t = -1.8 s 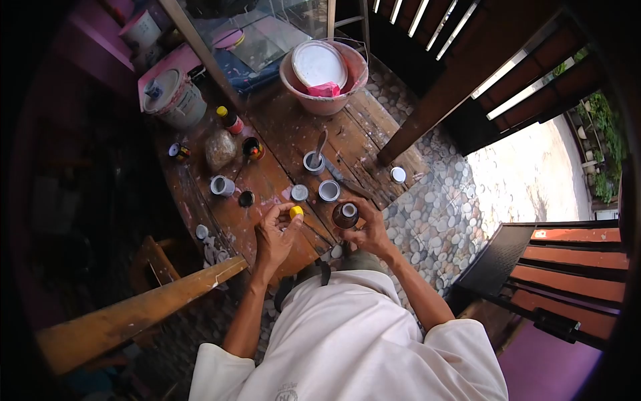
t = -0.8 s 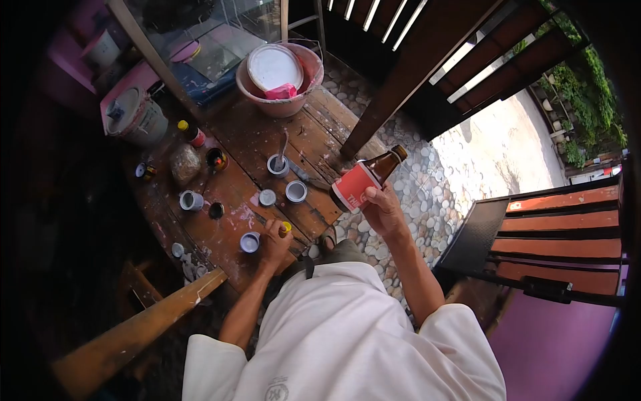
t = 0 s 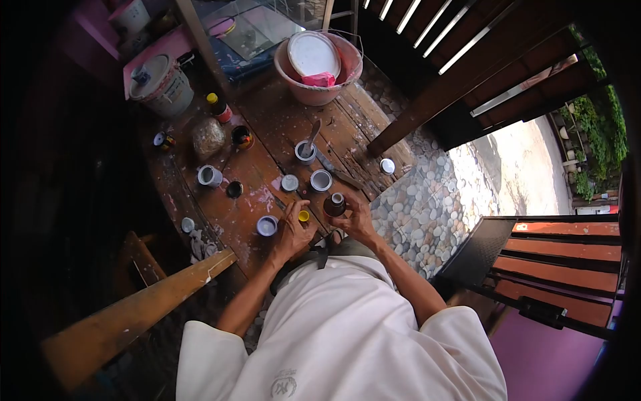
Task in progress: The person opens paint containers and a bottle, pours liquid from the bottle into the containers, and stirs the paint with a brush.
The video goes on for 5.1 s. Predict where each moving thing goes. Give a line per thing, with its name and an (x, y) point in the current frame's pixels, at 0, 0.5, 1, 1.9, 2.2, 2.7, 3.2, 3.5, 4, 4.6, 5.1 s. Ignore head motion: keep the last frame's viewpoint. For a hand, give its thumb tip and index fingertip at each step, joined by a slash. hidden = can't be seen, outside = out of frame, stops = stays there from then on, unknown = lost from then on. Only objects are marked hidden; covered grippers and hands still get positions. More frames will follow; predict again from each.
brown glass bottle with red label: (335, 206) (275, 237) hidden hidden hidden hidden hidden hidden hidden hidden hidden
small translucent bottle stopper: (338, 198) (279, 233) hidden hidden hidden hidden hidden hidden hidden hidden hidden
left hand: (310, 223)/(303, 204) (287, 240)/(270, 226) (269, 258)/(259, 251) (268, 258)/(253, 249) (270, 257)/(256, 247) (269, 254)/(252, 242) (272, 251)/(253, 244) (270, 253)/(253, 244) (266, 254)/(253, 244) (271, 253)/(262, 241) (270, 254)/(256, 243)
right hand: (328, 220)/(334, 196) (289, 243)/(275, 220) (264, 257)/(256, 252) (261, 267)/(260, 261) (258, 263)/(257, 258) (259, 254)/(256, 249) (251, 265)/(252, 260) (251, 266)/(250, 263) (261, 260)/(255, 249) (265, 264)/(255, 251) (270, 263)/(258, 250)

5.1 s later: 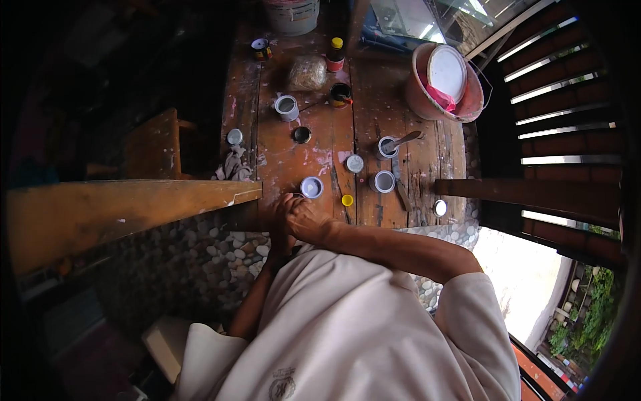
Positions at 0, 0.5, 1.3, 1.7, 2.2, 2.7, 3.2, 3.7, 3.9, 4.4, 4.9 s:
brown glass bottle with red label: hidden (296, 205) (312, 190) (364, 157) (364, 147) (360, 145) (363, 144) (362, 144) (362, 144) (367, 143) (353, 170)
left hand: (298, 215)/(293, 197) (306, 212)/(291, 195) (324, 203)/(313, 178) (363, 170)/(365, 143) (357, 159)/(363, 140) (351, 159)/(360, 135) (351, 154)/(361, 131) (351, 154)/(362, 130) (351, 154)/(362, 131) (362, 157)/(366, 134) (359, 186)/(355, 164)
right hand: (295, 223)/(291, 204) (322, 195)/(327, 195) (378, 207)/(377, 206) (397, 212)/(395, 208) (415, 246)/(414, 243) (412, 254)/(410, 251) (409, 253)/(408, 251) (408, 254)/(406, 252) (408, 254)/(406, 252) (408, 245)/(407, 241) (374, 219)/(377, 204)

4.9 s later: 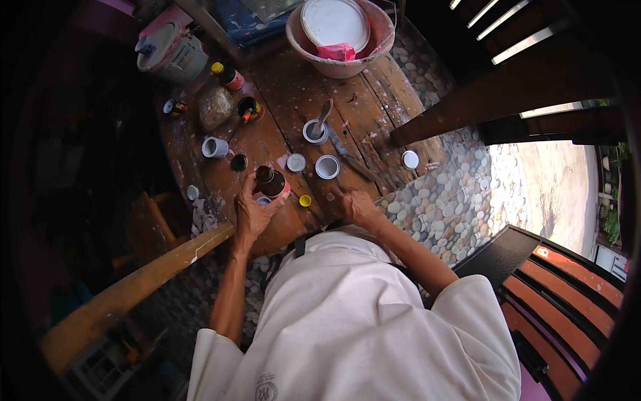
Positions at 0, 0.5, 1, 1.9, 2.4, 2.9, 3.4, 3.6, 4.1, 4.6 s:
brown glass bottle with red label: (271, 182) (269, 222) (283, 218) (285, 204) (259, 153) stops
yellow bottle cap: (304, 200) (304, 200) (304, 200) (304, 200) (304, 200) (304, 200) (304, 200) (297, 192) (274, 162) (244, 143)
small translucent bottle stopper: (330, 196) (325, 200) (318, 204) (286, 199) (274, 176) (265, 158) (258, 144) (256, 144) (255, 144) hidden
left hand: (285, 194)/(270, 175) (283, 229)/(266, 210) (296, 228)/(281, 208) (297, 213)/(282, 190) (271, 158)/(256, 141) (273, 150)/(256, 140) (274, 150)/(257, 141) (272, 150)/(254, 139) (271, 149)/(255, 140) (265, 149)/(257, 142)
right hand: (337, 207)/(334, 191) (332, 206)/(328, 193) (315, 208)/(318, 197) (283, 190)/(284, 187) (251, 140)/(260, 141) (243, 140)/(251, 137) (251, 139)/(261, 134) (284, 201)/(281, 187) (267, 170)/(271, 157) (245, 150)/(248, 140)

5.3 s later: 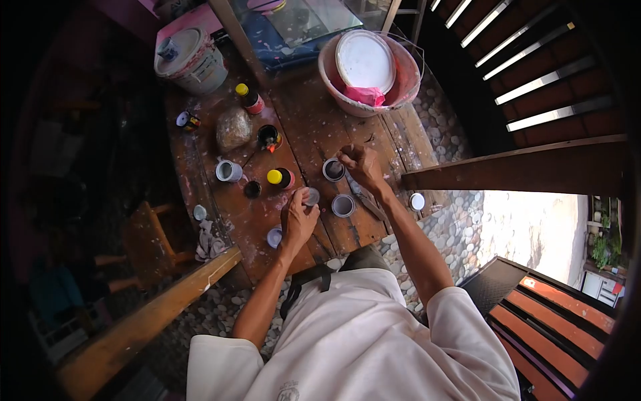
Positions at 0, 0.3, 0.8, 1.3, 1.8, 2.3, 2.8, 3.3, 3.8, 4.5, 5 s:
small open can of gray paint: (334, 169) (332, 170) (335, 170) (346, 186) (362, 215) (394, 231) (424, 238) (413, 234) (410, 233) (408, 235) (404, 246)
small paintbrush: (342, 160) (338, 159) (343, 172) (359, 179) (380, 214) (410, 246) (446, 259) (439, 257) (441, 258) (450, 258) (426, 249)
left hand: (318, 208)/(307, 189) (338, 181)/(331, 158) (341, 183)/(333, 162) (347, 200)/(344, 176) (365, 230)/(365, 203) (393, 248)/(398, 220) (423, 254)/(429, 228) (412, 249)/(418, 226) (412, 250)/(414, 226) (410, 250)/(411, 226) (405, 259)/(410, 235)
right hand: (340, 153)/(346, 154) (338, 160)/(340, 162) (343, 185)/(340, 180) (359, 179)/(363, 181) (377, 218)/(382, 221) (403, 260)/(406, 250) (444, 271)/(446, 260) (443, 266)/(444, 260) (448, 268)/(447, 261) (454, 259)/(453, 255) (420, 250)/(427, 248)

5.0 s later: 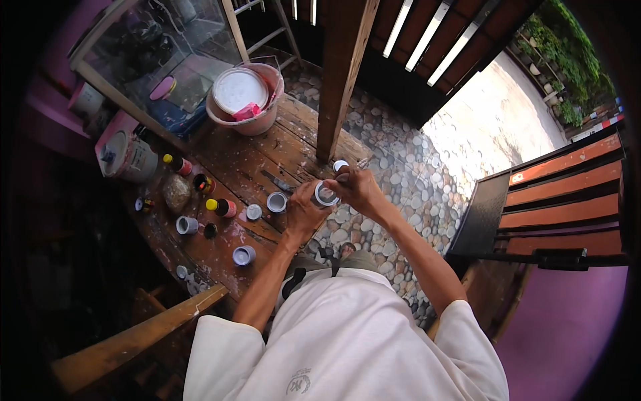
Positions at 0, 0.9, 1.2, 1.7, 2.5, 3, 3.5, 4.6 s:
small paintbrush: (337, 182) (331, 205) (333, 201) (338, 192) (342, 200) (353, 193) (358, 188) (347, 200)
left hand: (335, 206)/(324, 183) (327, 216)/(322, 193) (330, 219)/(324, 195) (332, 216)/(328, 193) (330, 211)/(320, 192) (336, 207)/(324, 189) stops
right hand: (327, 184)/(338, 181) (329, 208)/(330, 199) (327, 204)/(332, 200) (334, 191)/(342, 192) (351, 206)/(350, 199) (363, 199)/(362, 193) (362, 174)/(363, 187) (358, 205)/(356, 200)

